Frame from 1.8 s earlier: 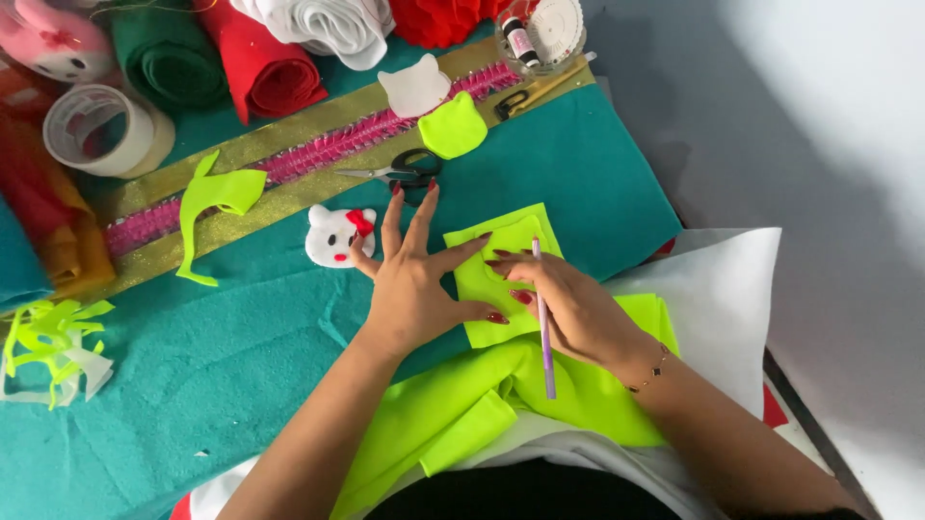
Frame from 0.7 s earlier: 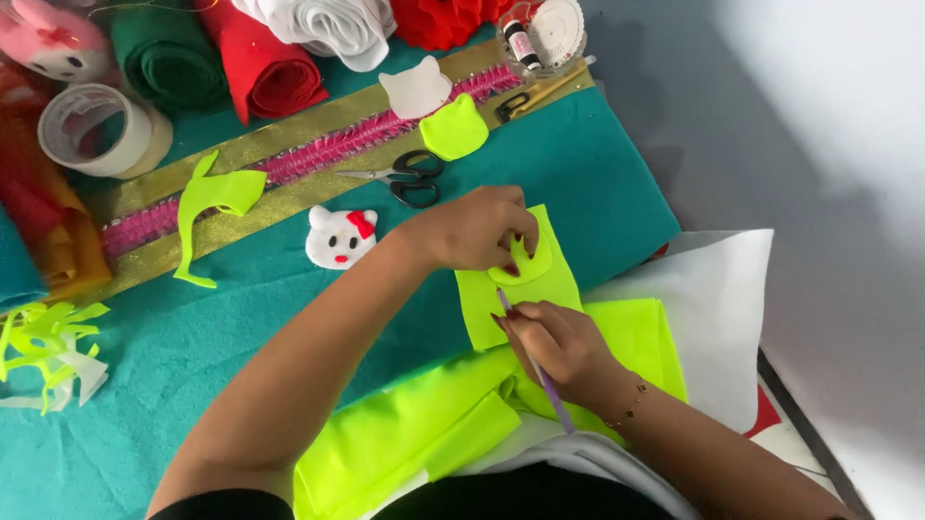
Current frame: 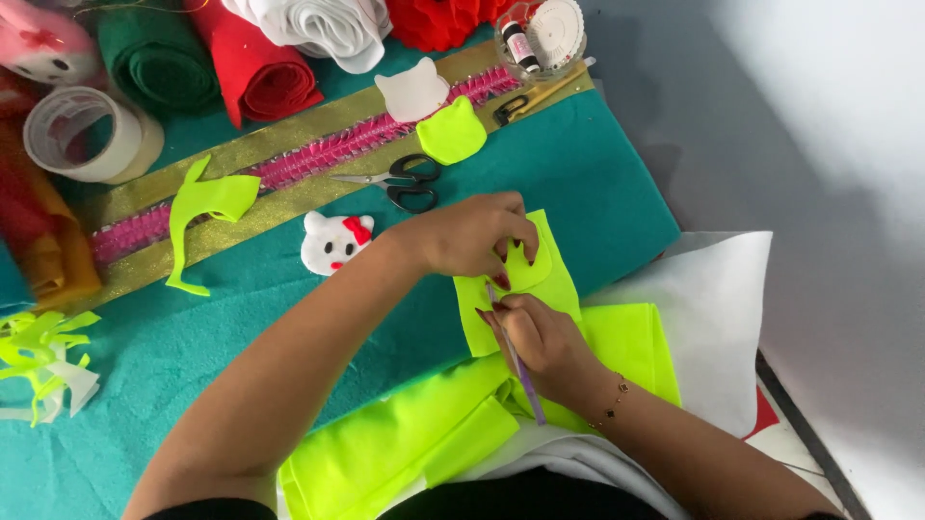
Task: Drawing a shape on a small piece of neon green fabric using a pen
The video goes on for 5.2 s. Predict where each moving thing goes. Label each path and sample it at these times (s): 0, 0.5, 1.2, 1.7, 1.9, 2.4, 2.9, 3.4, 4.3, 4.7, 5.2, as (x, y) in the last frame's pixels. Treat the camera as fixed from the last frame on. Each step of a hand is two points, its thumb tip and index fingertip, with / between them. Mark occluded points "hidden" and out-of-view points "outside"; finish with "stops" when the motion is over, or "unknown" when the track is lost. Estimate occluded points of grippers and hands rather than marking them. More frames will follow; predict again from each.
purple and white pen: (516, 354) (530, 358) (541, 360) (529, 351) (526, 344) (598, 308) (568, 294) (543, 301) (545, 294) (541, 292) (562, 288)
right hand: (486, 320)/(494, 318) (498, 324)/(505, 325) (499, 330)/(505, 332) (498, 318)/(505, 320) (496, 317)/(503, 318) (548, 301)/(554, 302) (528, 298)/(513, 297) (503, 291)/(492, 288) (509, 291)/(500, 291) (510, 291)/(501, 291) (523, 290)/(512, 292)

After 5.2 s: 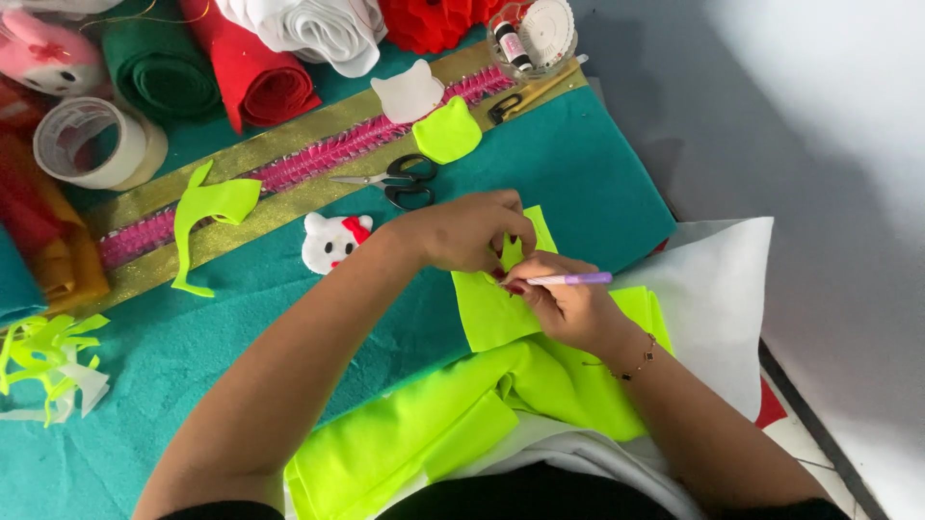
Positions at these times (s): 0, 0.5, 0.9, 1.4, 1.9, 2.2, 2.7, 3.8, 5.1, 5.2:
purple and white pen: (558, 280) (540, 285) (554, 284) (544, 284) (582, 260) (556, 273) (552, 273) (556, 272) (539, 284) (541, 281)
right hand: (520, 284)/(509, 286) (507, 283)/(499, 287) (519, 286)/(516, 290) (511, 285)/(506, 290) (535, 273)/(528, 277) (520, 281)/(514, 288) (518, 284)/(514, 288) (517, 282)/(508, 288) stops

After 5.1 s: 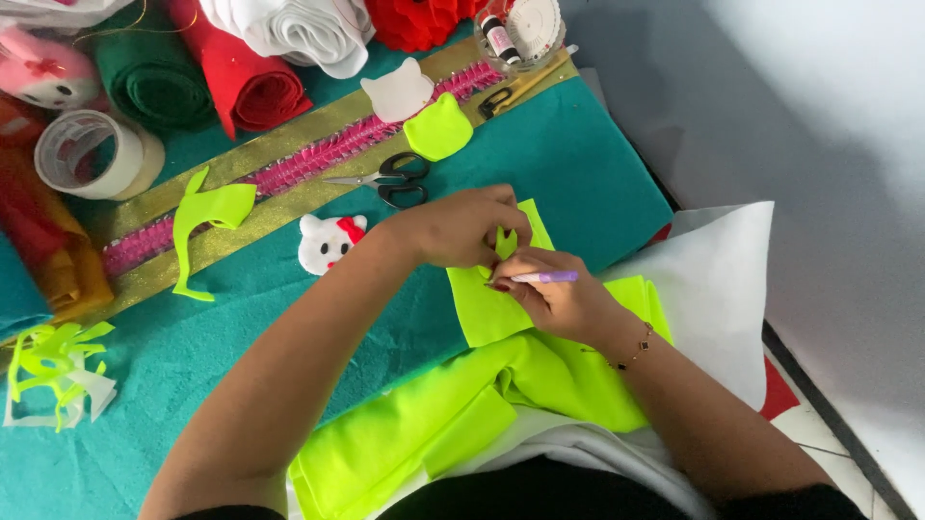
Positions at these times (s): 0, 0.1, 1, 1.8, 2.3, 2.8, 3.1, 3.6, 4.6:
purple and white pen: (533, 277) (535, 275) (575, 261) (577, 254) (567, 268) (596, 247) (586, 254) (570, 264) (602, 236)
left hand: (502, 265)/(527, 255) (503, 264)/(528, 255) (505, 268)/(523, 256) (516, 263)/(522, 252) (511, 259)/(527, 251) (518, 263)/(525, 252) (517, 262)/(524, 251) (514, 261)/(528, 250) (526, 260)/(528, 252)
right hand: (503, 278)/(496, 281) (506, 278)/(499, 283) (538, 271)/(534, 280) (537, 264)/(530, 275) (531, 275)/(522, 282) (552, 263)/(551, 266) (545, 265)/(538, 272) (533, 272)/(524, 279) (563, 250)/(559, 263)

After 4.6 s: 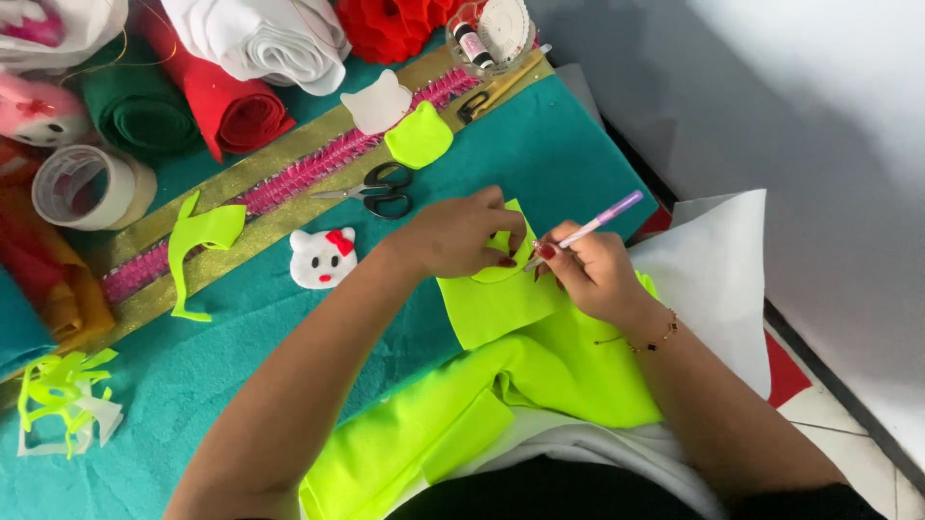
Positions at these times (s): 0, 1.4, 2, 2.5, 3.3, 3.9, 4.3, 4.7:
purple and white pen: (584, 231) (595, 290) (598, 289) (597, 288) (594, 292) (606, 276) (625, 259) (614, 227)
right hand: (547, 248)/(544, 261) (551, 282)/(544, 285) (557, 283)/(548, 282) (556, 278)/(548, 279) (554, 282)/(546, 282) (563, 266)/(557, 270) (578, 247)/(569, 252) (569, 225)/(560, 233)

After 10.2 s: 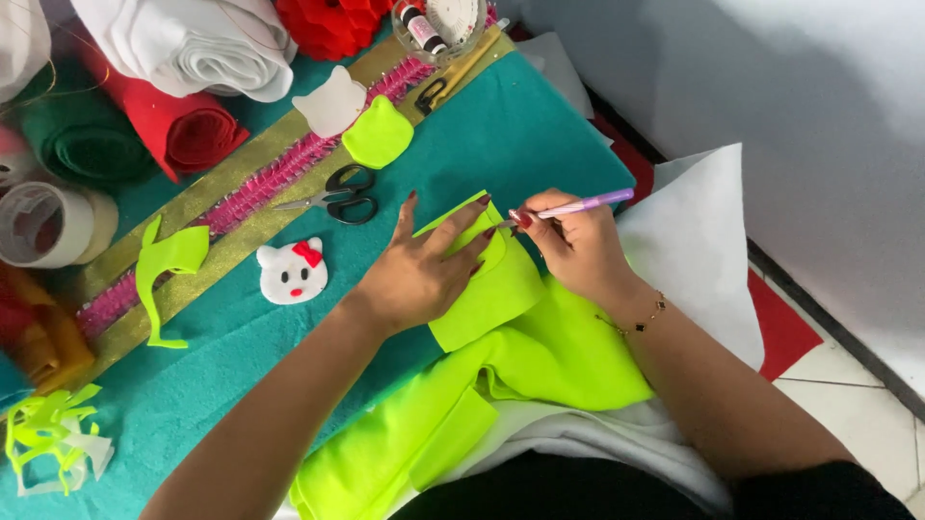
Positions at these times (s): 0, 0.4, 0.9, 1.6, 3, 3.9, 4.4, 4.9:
purple and white pen: (565, 209) (568, 220) (576, 239) (571, 252) (573, 214) (548, 253) (566, 246) (622, 220)
neon green cat-head felt template: (476, 238) (475, 238) (476, 238) (476, 238) (476, 239) (465, 245) (361, 240) (343, 268)
left hand: (477, 256)/(492, 236) (475, 256)/(494, 238) (475, 257)/(495, 241) (480, 263)/(498, 244) (483, 267)/(488, 229) (484, 276)/(466, 254) (353, 259)/(347, 257) (389, 327)/(314, 247)
right hand: (526, 214)/(522, 218) (527, 228)/(523, 229) (533, 243)/(532, 242) (526, 255)/(523, 260) (529, 217)/(526, 227) (512, 270)/(511, 241) (535, 252)/(524, 228) (585, 199)/(573, 178)

